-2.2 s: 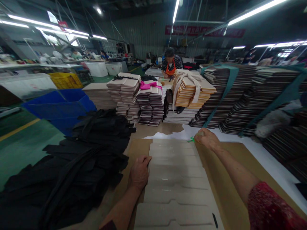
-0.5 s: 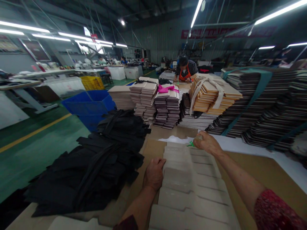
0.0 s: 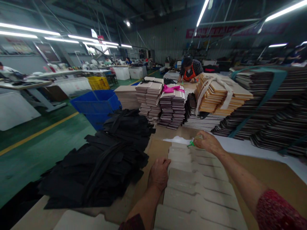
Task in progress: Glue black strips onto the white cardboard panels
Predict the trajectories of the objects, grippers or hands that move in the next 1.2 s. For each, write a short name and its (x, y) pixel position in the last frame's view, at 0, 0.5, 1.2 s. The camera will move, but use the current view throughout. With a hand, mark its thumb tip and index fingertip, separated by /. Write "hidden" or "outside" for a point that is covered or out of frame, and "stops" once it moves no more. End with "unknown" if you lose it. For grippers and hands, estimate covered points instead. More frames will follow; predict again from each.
glue bottle with green nozzle: (197, 140) (188, 139) (191, 139)
right hand: (196, 140)/(196, 139) (188, 140)/(188, 137) (189, 140)/(189, 137)

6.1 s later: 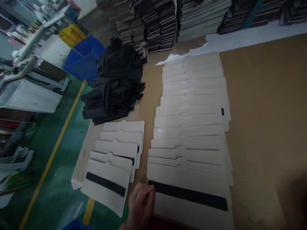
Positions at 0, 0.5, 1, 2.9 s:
left hand: (152, 191)/(155, 190) (154, 188)/(156, 190) (151, 195)/(152, 193) (144, 190)/(150, 187)

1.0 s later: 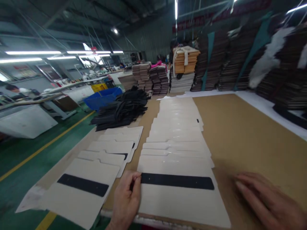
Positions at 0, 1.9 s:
left hand: (139, 177)/(141, 179) (132, 180)/(138, 178)
right hand: (238, 197)/(232, 182) (217, 213)/(216, 198)

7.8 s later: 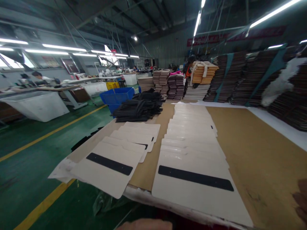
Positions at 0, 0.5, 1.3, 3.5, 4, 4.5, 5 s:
black strip: hidden hidden (199, 170) (186, 170) (185, 170) (187, 165) (187, 165)
bunch of black strips: hidden (158, 199) (154, 188) hidden hidden (169, 172) (149, 181)

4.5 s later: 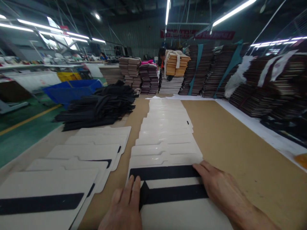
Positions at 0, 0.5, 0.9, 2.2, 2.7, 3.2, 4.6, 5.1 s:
white cardboard panel: (166, 158) (166, 158) (166, 158) (166, 158) (194, 223) stops
black strip: (166, 172) (165, 173) (250, 170) stops
bunch of black strips: (142, 195) (109, 225) outside (119, 214) outside outside hidden hidden
left hand: (125, 206)/(138, 182) (127, 204)/(139, 180) (129, 204)/(139, 181) (119, 214)/(133, 185) outside/(144, 225) outside unknown
right hand: (209, 176)/(192, 169) (203, 183)/(176, 171) (228, 191)/(209, 174) (244, 188)/(238, 173) outside/(240, 210) outside unknown

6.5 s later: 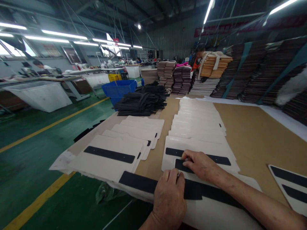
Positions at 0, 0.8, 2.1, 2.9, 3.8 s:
black strip: (211, 177) (209, 175) (209, 172) stops
bunch of black strips: (158, 186) (156, 186) (153, 183) stops
left hand: (179, 188)/(183, 176) (177, 190)/(182, 175) (170, 187)/(180, 173) (171, 186)/(179, 172) (180, 186)/(183, 167)
right hand: (185, 164)/(183, 164) (188, 165)/(184, 162) (253, 180)/(254, 181) (253, 181)/(248, 184) (260, 197)/(227, 174)

